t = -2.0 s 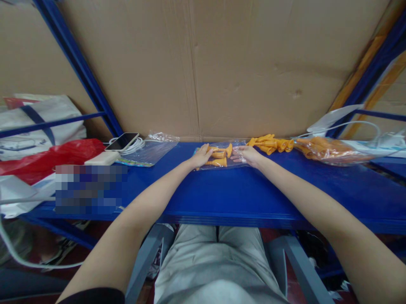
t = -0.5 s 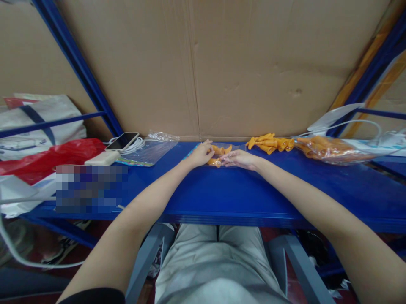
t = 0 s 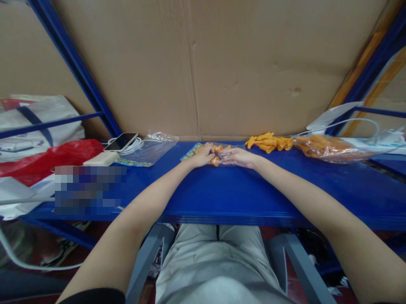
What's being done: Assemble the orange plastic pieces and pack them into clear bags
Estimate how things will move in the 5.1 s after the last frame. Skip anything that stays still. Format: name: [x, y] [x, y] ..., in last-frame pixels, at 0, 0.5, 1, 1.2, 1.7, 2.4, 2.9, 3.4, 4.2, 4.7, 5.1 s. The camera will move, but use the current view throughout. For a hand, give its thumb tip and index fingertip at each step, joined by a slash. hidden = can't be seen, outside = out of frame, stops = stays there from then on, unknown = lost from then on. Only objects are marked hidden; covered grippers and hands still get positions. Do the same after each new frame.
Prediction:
clear plastic bag with colorful header, containing orange pieces: [214, 155] [215, 155] [216, 155] [214, 154] [206, 150] [205, 151] [205, 150] [208, 152] stops
orange plastic horn-shaped piece: hidden hidden hidden hidden hidden [264, 128] [241, 145] [236, 153] [236, 156] [230, 153] [227, 150]
left hand: [213, 154]/[213, 155] [212, 154]/[214, 155] [212, 154]/[215, 154] [211, 153]/[213, 152] [201, 150]/[204, 150] [200, 149]/[205, 150] [200, 149]/[204, 150] [207, 150]/[210, 149] stops
right hand: [222, 161]/[216, 154] [228, 157]/[228, 152] [225, 155]/[223, 153] [236, 147]/[232, 148] [264, 142]/[267, 139] [258, 132]/[263, 121] [239, 149]/[237, 137] [233, 155]/[232, 152] [248, 160]/[245, 156] [240, 147]/[239, 149] [239, 146]/[240, 149]

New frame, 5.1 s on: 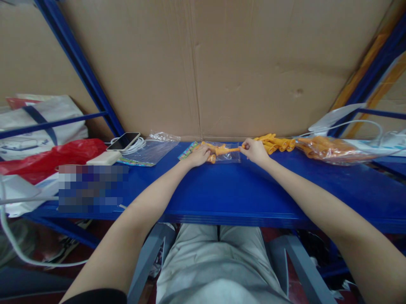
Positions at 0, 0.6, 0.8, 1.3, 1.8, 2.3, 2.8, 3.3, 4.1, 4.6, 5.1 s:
clear plastic bag with colorful header, containing orange pieces: [211, 153] [211, 153] [211, 153] [211, 153] [213, 153] [213, 153] [213, 153] [213, 152] [204, 148] stops
orange plastic horn-shaped piece: [229, 150] [227, 150] [223, 152] [219, 153] hidden hidden hidden hidden hidden hidden hidden
orange plastic horn-shaped piece: hidden hidden hidden [254, 142] [254, 142] [254, 142] [254, 142] [254, 142] [243, 154] [240, 155] [248, 146]
right hand: [240, 147]/[241, 149] [235, 150]/[237, 152] [233, 153]/[234, 153] [233, 158]/[228, 157] [231, 161]/[224, 158] [230, 159]/[223, 156] [232, 159]/[226, 155] [240, 153]/[232, 150] [251, 144]/[248, 145] [250, 153]/[245, 153] [259, 146]/[256, 142]

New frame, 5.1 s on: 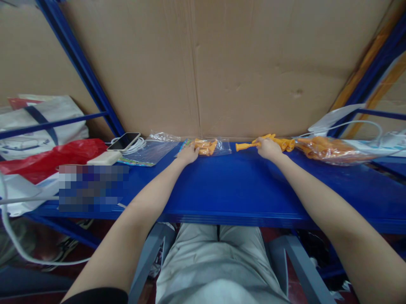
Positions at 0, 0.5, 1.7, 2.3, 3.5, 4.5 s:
clear plastic bag with colorful header, containing orange pieces: [205, 148] [207, 149] [221, 151] [221, 151] [224, 153] [225, 154]
orange plastic horn-shaped piece: [247, 146] [242, 144] [239, 147] [234, 150] [236, 152] hidden
left hand: [198, 147]/[194, 143] [201, 148]/[198, 145] [212, 153]/[213, 147] [212, 150]/[214, 145] [211, 147]/[215, 145] [213, 150]/[217, 148]
right hand: [258, 146]/[255, 142] [253, 145]/[251, 140] [248, 149]/[245, 145] [240, 149]/[238, 147] [242, 152]/[244, 152] [234, 154]/[240, 159]

